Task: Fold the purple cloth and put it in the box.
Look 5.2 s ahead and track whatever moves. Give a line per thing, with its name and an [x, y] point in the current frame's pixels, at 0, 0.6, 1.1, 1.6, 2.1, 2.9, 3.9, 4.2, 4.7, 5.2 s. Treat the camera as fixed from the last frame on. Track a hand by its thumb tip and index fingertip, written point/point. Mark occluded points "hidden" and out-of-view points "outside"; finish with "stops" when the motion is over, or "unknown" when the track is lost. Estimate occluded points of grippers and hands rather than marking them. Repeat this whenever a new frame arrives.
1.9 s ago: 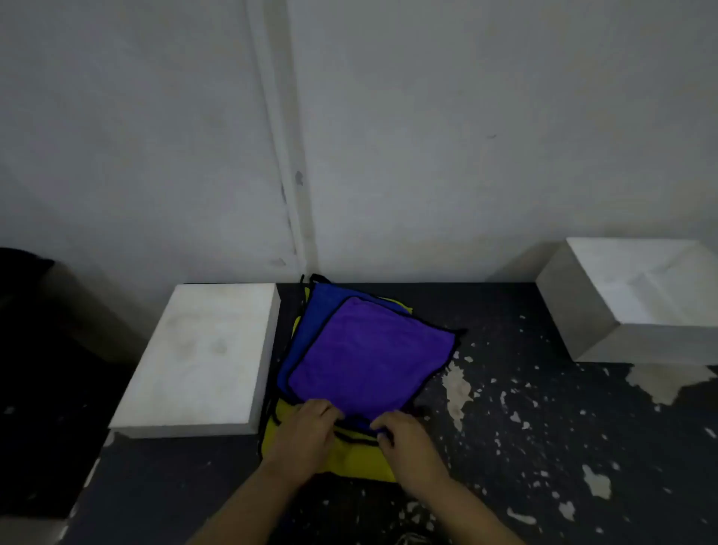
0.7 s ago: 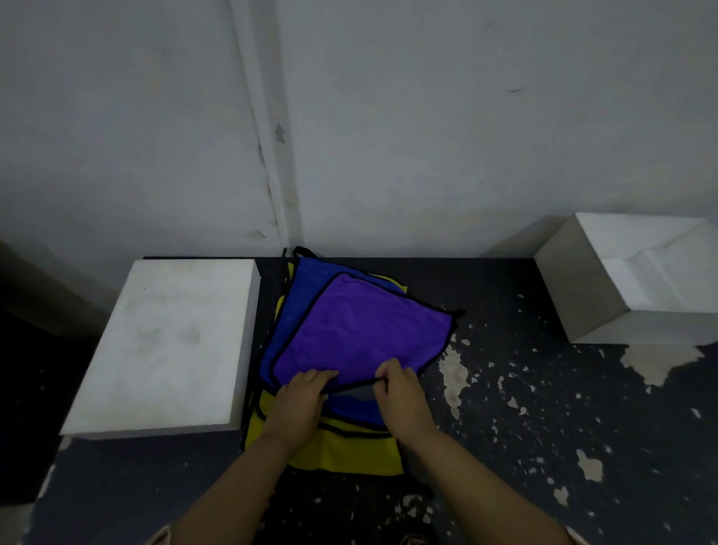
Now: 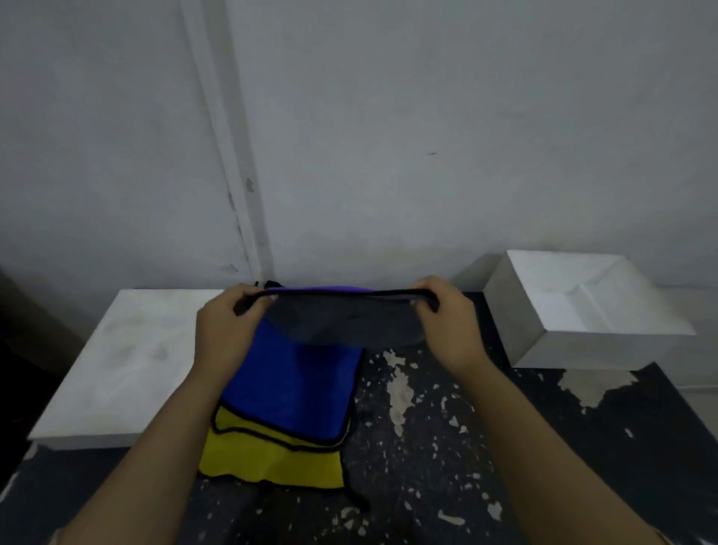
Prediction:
purple cloth with grey back: [342, 315] [446, 330] [461, 414] [450, 425] [437, 416] [430, 413] [417, 404] [410, 409] [401, 413] [406, 419]
left hand: [268, 295]/[272, 294] [369, 265]/[380, 259] [388, 409]/[391, 424] [380, 417]/[384, 425] [375, 378]/[372, 388] [493, 409]/[508, 385] [359, 412]/[374, 403] [359, 397]/[372, 392] [382, 379]/[380, 365] [383, 377]/[384, 368]
right hand: [416, 296]/[406, 292] [547, 270]/[545, 263] [547, 402]/[539, 401] [515, 402]/[517, 410] [491, 374]/[491, 381] [507, 428]/[515, 421] [392, 437]/[380, 428] [377, 443]/[368, 430] [412, 388]/[404, 378] [430, 377]/[417, 372]

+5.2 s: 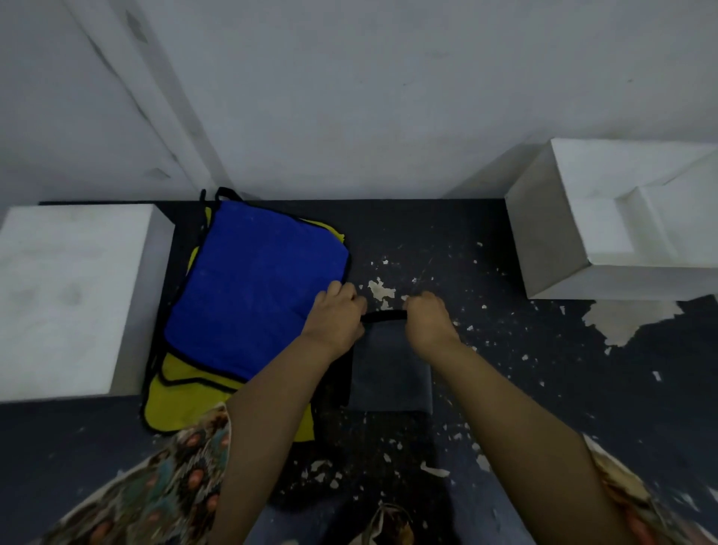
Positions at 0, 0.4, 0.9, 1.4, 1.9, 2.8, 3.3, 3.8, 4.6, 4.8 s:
purple cloth with grey back: [389, 363] [390, 380] [386, 385] [388, 383] [383, 389] [387, 386] [390, 387] [390, 386] [433, 361] [468, 341]
left hand: [363, 317]/[365, 304] [358, 354]/[358, 348] [352, 425]/[362, 411] [365, 394]/[373, 376] [361, 441]/[362, 427] [363, 406]/[354, 407] [366, 404]/[352, 412] [367, 395]/[380, 341] [417, 420]/[438, 373] [466, 381]/[462, 334]
right hand: [421, 316]/[407, 307] [424, 356]/[412, 349] [423, 407]/[416, 407] [418, 417]/[406, 402] [420, 431]/[410, 421] [410, 404]/[412, 360] [408, 403]/[410, 358] [414, 403]/[411, 367] [430, 360]/[430, 346] [465, 338]/[464, 318]

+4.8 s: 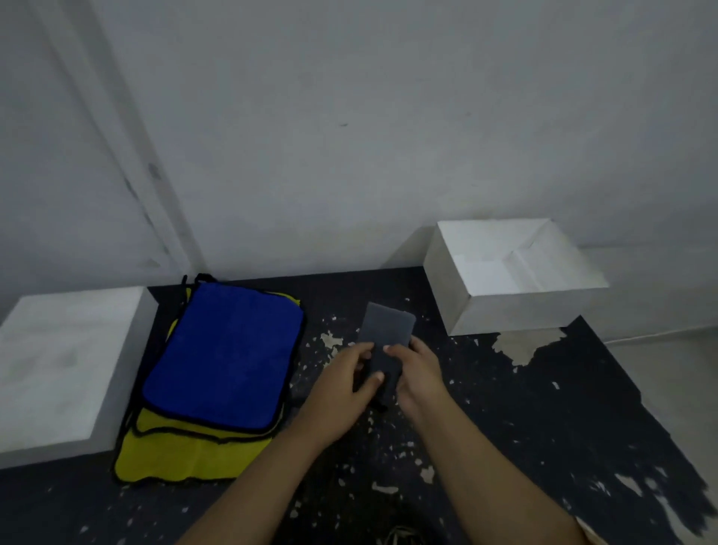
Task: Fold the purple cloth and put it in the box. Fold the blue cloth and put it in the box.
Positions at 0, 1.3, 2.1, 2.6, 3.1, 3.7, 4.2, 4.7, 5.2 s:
purple cloth with grey back: [385, 347] [523, 255] [516, 272] [515, 273] [511, 276] [518, 273] [509, 276] stops
left hand: [383, 373]/[378, 341] [508, 251]/[510, 250] [501, 270]/[503, 271] [512, 285]/[505, 273] [516, 290]/[503, 269] [518, 280]/[511, 262] [497, 241]/[498, 234] [330, 295]/[334, 285] [223, 411]/[230, 399]
right hand: [384, 348]/[383, 335] [525, 245]/[522, 240] [520, 264]/[524, 262] [524, 258]/[530, 258] [517, 283]/[506, 255] [521, 284]/[507, 250] [513, 242]/[507, 227] [346, 291]/[340, 278] [250, 395]/[245, 388]

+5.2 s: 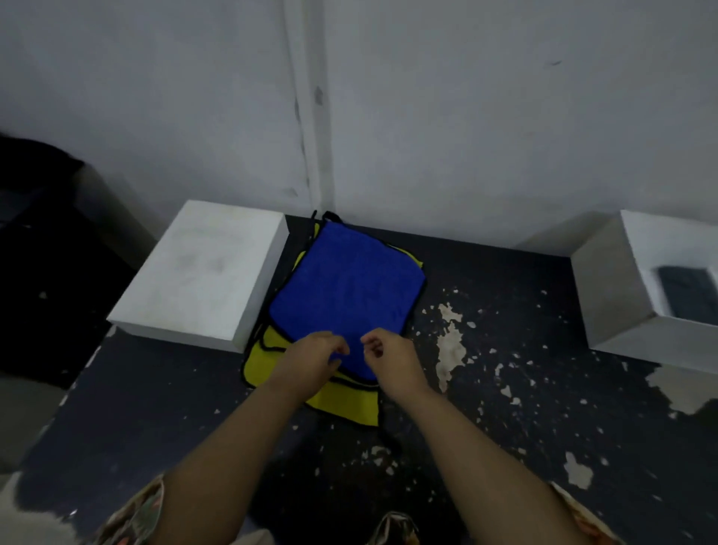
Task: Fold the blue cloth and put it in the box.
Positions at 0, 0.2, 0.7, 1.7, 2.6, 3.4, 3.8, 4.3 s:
blue cloth with grey back: [347, 296] [347, 296] [351, 296] [355, 281] [447, 226] [485, 354] [474, 380] [457, 378]
left hand: [340, 355]/[347, 345] [340, 371]/[345, 355] [343, 371]/[347, 353] [292, 319]/[298, 310] [387, 86]/[400, 83] [446, 354]/[474, 361] [432, 373]/[451, 376] [423, 312]/[427, 310]
right hand: [367, 348]/[362, 339] [360, 366]/[360, 353] [354, 370]/[358, 358] [384, 322]/[375, 319] [663, 124]/[658, 115] [650, 385]/[644, 382] [610, 401]/[613, 402] [563, 345]/[555, 347]

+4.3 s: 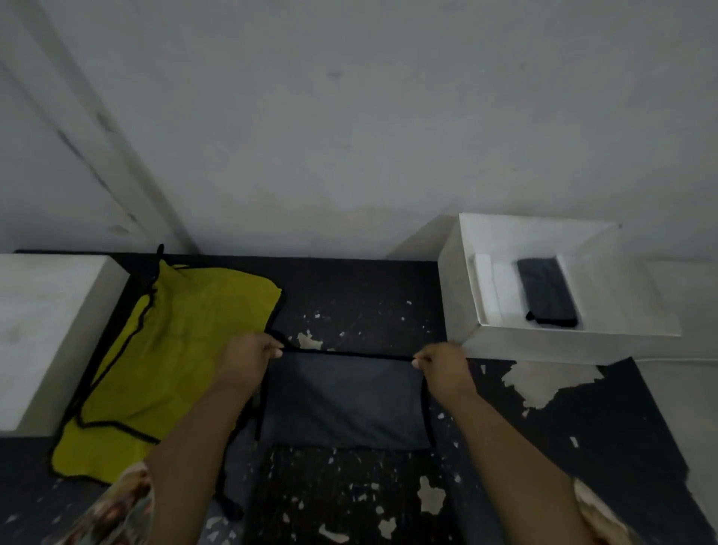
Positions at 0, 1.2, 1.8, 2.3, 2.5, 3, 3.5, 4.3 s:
blue cloth with grey back: [346, 400] [348, 396] [331, 388] [347, 410] [326, 393] [307, 391] [303, 386] [305, 396]
left hand: [271, 349]/[279, 345] [312, 362]/[325, 343] [411, 369]/[419, 375] [382, 359]/[391, 362] [323, 359]/[332, 358] [258, 365]/[274, 362] [281, 357]/[271, 357] [277, 359]/[279, 348]
right hand: [419, 360]/[415, 362] [410, 403]/[417, 386] [419, 424]/[432, 420] [403, 441]/[404, 433] [355, 426]/[352, 416] [269, 450]/[264, 437] [267, 434]/[262, 418] [338, 350]/[328, 344]

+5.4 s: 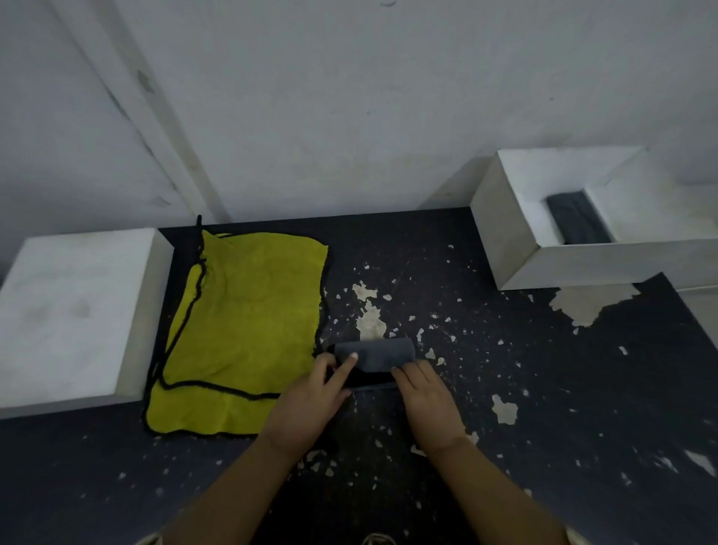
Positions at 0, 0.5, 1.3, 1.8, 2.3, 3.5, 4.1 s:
blue cloth with grey back: [374, 361] [374, 365] [376, 365] [381, 367] [384, 379] [608, 194] [566, 198]
left hand: [346, 396]/[348, 359] [338, 405]/[341, 401] [359, 377]/[372, 340] [362, 385]/[377, 332] [380, 399]/[386, 370] [604, 182]/[589, 167] [567, 188]/[545, 168]
right hand: [402, 401]/[394, 378] [406, 401]/[399, 395] [399, 371]/[400, 332] [403, 379]/[404, 364] [403, 373]/[398, 366] [625, 183]/[642, 165] [580, 194]/[576, 179]

